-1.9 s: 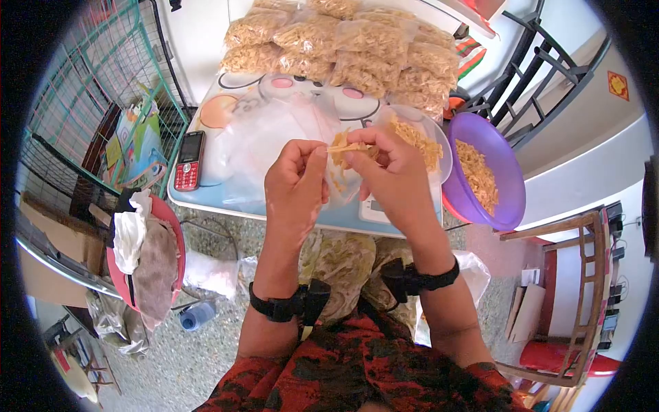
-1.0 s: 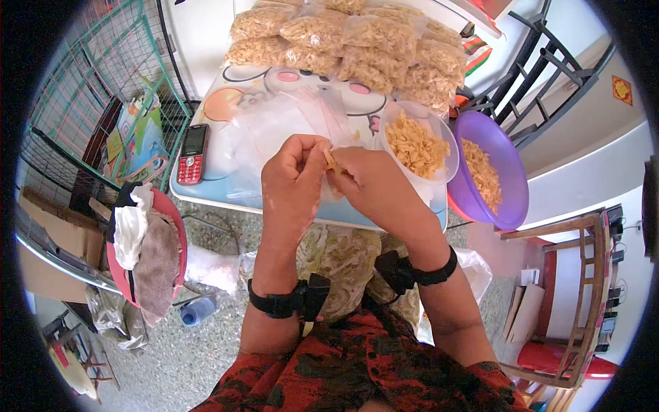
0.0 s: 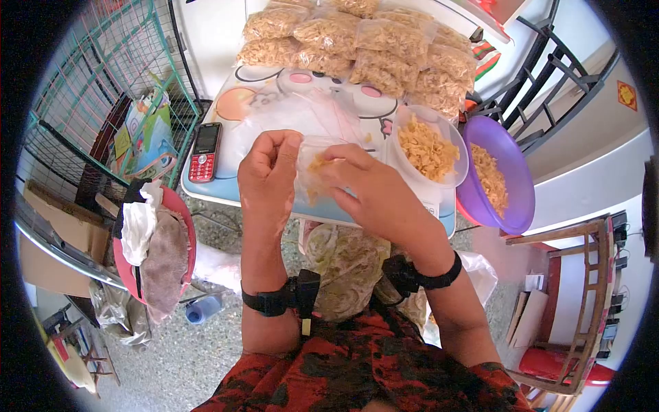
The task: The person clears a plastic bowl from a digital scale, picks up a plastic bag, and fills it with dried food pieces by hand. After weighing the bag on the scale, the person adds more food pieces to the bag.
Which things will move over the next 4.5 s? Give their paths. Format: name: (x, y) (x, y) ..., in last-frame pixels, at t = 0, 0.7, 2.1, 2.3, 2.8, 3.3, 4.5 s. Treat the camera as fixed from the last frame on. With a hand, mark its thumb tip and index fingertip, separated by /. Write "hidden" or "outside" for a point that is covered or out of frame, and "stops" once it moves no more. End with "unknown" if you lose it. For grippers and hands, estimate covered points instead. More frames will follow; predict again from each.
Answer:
clear plastic zip bag: (316, 175) (325, 179) (335, 162) (360, 148) stops
bunch of dried yellow food pieces: (316, 175) (324, 185) (329, 182) (357, 165) (360, 158) stops
left hand: (296, 137)/(299, 139) (307, 134)/(306, 132) (315, 128)/(317, 133) (336, 130)/(338, 133) (345, 134)/(341, 138) stops
right hand: (337, 192)/(330, 180) (350, 184)/(346, 173) (471, 144)/(469, 135) (453, 158)/(455, 144) (423, 167)/(418, 140) (453, 143)/(457, 136) (453, 146)/(454, 129)

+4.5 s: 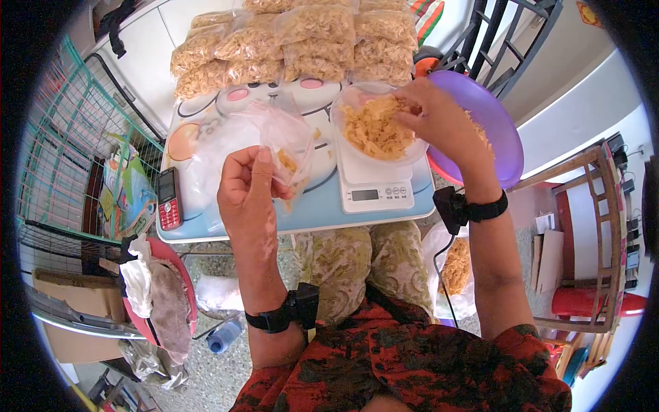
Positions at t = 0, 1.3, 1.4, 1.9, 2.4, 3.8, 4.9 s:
clear plastic zip bag: (288, 157) (289, 157) (288, 157) (290, 158) hidden (298, 160) (286, 179)
bunch of dried yellow food pieces: hidden hidden hidden hidden (389, 120) (349, 105) (290, 171)
right hand: (401, 117)/(398, 98) (383, 126)/(378, 102) (389, 115)/(388, 96) (396, 115)/(397, 113) (393, 136)/(385, 103) (380, 104)/(368, 95) (296, 173)/(302, 163)

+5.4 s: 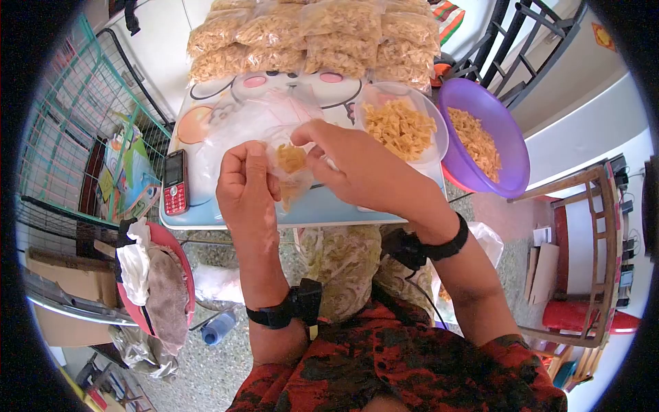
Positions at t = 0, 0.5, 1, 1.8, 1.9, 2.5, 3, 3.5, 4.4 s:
clear plastic zip bag: (291, 170) (292, 170) (287, 165) (309, 157) (308, 157) (306, 159) (310, 158) (313, 159) (308, 168)
bunch of dried yellow food pieces: (290, 158) (287, 158) (283, 157) (307, 152) (307, 152) (303, 155) (307, 155) (310, 157) hidden
bunch of dried yellow food pieces: hidden hidden hidden hidden hidden (413, 110) (418, 99) (428, 88) (307, 150)
left hand: (260, 144)/(267, 150) (269, 147)/(278, 153) (246, 143)/(254, 148) (274, 137)/(284, 141) (273, 137)/(282, 141) (272, 139)/(278, 142) (276, 138)/(282, 141) stops
right hand: (308, 170)/(303, 147) (300, 196)/(294, 182) (419, 120)/(417, 107) (394, 131)/(380, 110) (394, 127)/(385, 109) (421, 109)/(428, 104) (432, 101)/(427, 93) (443, 96)/(434, 84) (321, 152)/(318, 140)

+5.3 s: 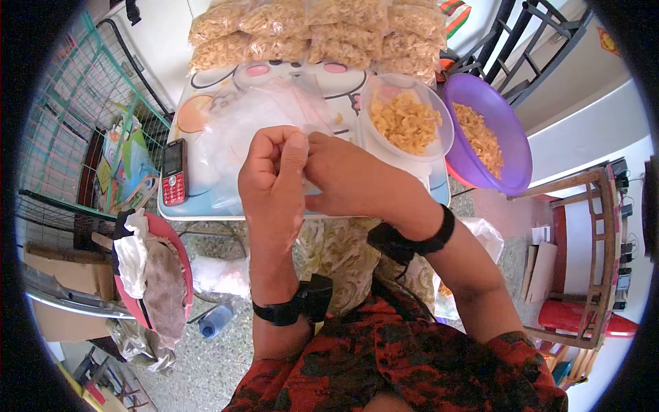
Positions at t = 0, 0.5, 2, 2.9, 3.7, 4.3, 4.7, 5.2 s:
clear plastic zip bag: (308, 177) (299, 159) (313, 153) (310, 153) (312, 153) (312, 153) (316, 153) (323, 157)
bunch of dried yellow food pieces: (304, 147) (299, 152) (312, 150) (310, 150) (311, 149) (312, 149) (315, 149) (322, 150)
bunch of dried yellow food pieces: hidden hidden hidden hidden hidden (412, 106) (444, 73) (442, 76)
left hand: (291, 135)/(294, 136) (264, 132)/(270, 138) (279, 128)/(284, 129) (276, 129)/(281, 130) (280, 129)/(283, 129) (280, 128)/(286, 130) (281, 126)/(286, 128) (291, 130)/(296, 132)
right hand: (305, 189)/(308, 179) (337, 169)/(320, 150) (421, 126)/(419, 105) (415, 112)/(417, 110) (399, 110)/(401, 101) (417, 106)/(416, 98) (462, 76)/(451, 71) (459, 82)/(447, 75)

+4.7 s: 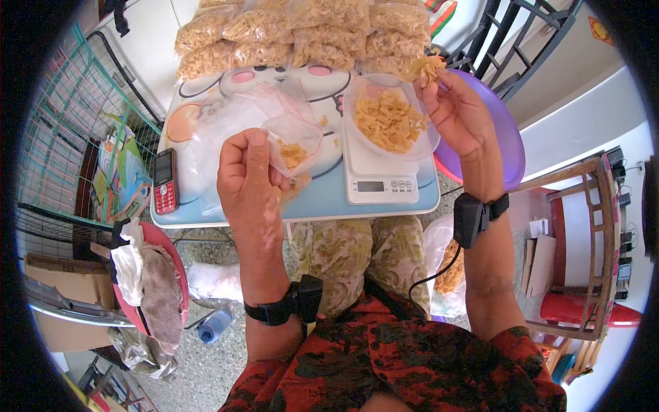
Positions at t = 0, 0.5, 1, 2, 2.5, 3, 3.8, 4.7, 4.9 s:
clear plastic zip bag: (293, 158) (302, 161) (295, 169) (289, 177) (277, 178) (271, 180) (279, 174) (271, 147) (280, 150)
bunch of dried yellow food pieces: (424, 69) (421, 72) (301, 140) (291, 175) (279, 174) (268, 170) (280, 173) (267, 142) (278, 150)
left hand: (258, 133)/(264, 134) (269, 136)/(275, 137) (261, 137)/(268, 140) (261, 139)/(268, 145) (249, 138)/(257, 143) (232, 141)/(241, 146) (248, 142)/(247, 137) (234, 143)/(237, 136) (243, 140)/(247, 129)
right hand: (443, 71)/(431, 67) (439, 77)/(427, 70) (311, 140)/(308, 131) (292, 162)/(287, 154) (294, 184)/(279, 170) (292, 183)/(288, 171) (272, 144)/(273, 134) (303, 115)/(312, 115) (315, 120)/(323, 116)

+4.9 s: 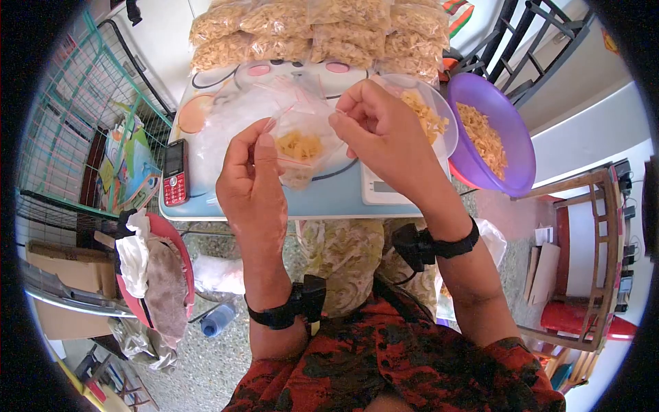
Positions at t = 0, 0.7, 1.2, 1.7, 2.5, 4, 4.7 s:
clear plastic zip bag: (302, 146) (305, 155) (298, 152) (316, 151) (309, 149) (321, 151) (317, 152)
bunch of dried yellow food pieces: (300, 146) (300, 154) (295, 157) (311, 157) (307, 155) (318, 156) (314, 156)
left hand: (265, 134)/(268, 123) (276, 131)/(281, 134) (263, 128)/(267, 135) (285, 126)/(287, 132) (269, 125)/(277, 130) (285, 126)/(289, 129) (279, 127)/(286, 130)
right hand: (339, 118)/(347, 114) (336, 178)/(316, 153) (443, 114)/(441, 101) (407, 121)/(407, 97) (417, 110)/(418, 107) (407, 141)/(409, 111) (414, 114)/(415, 102)

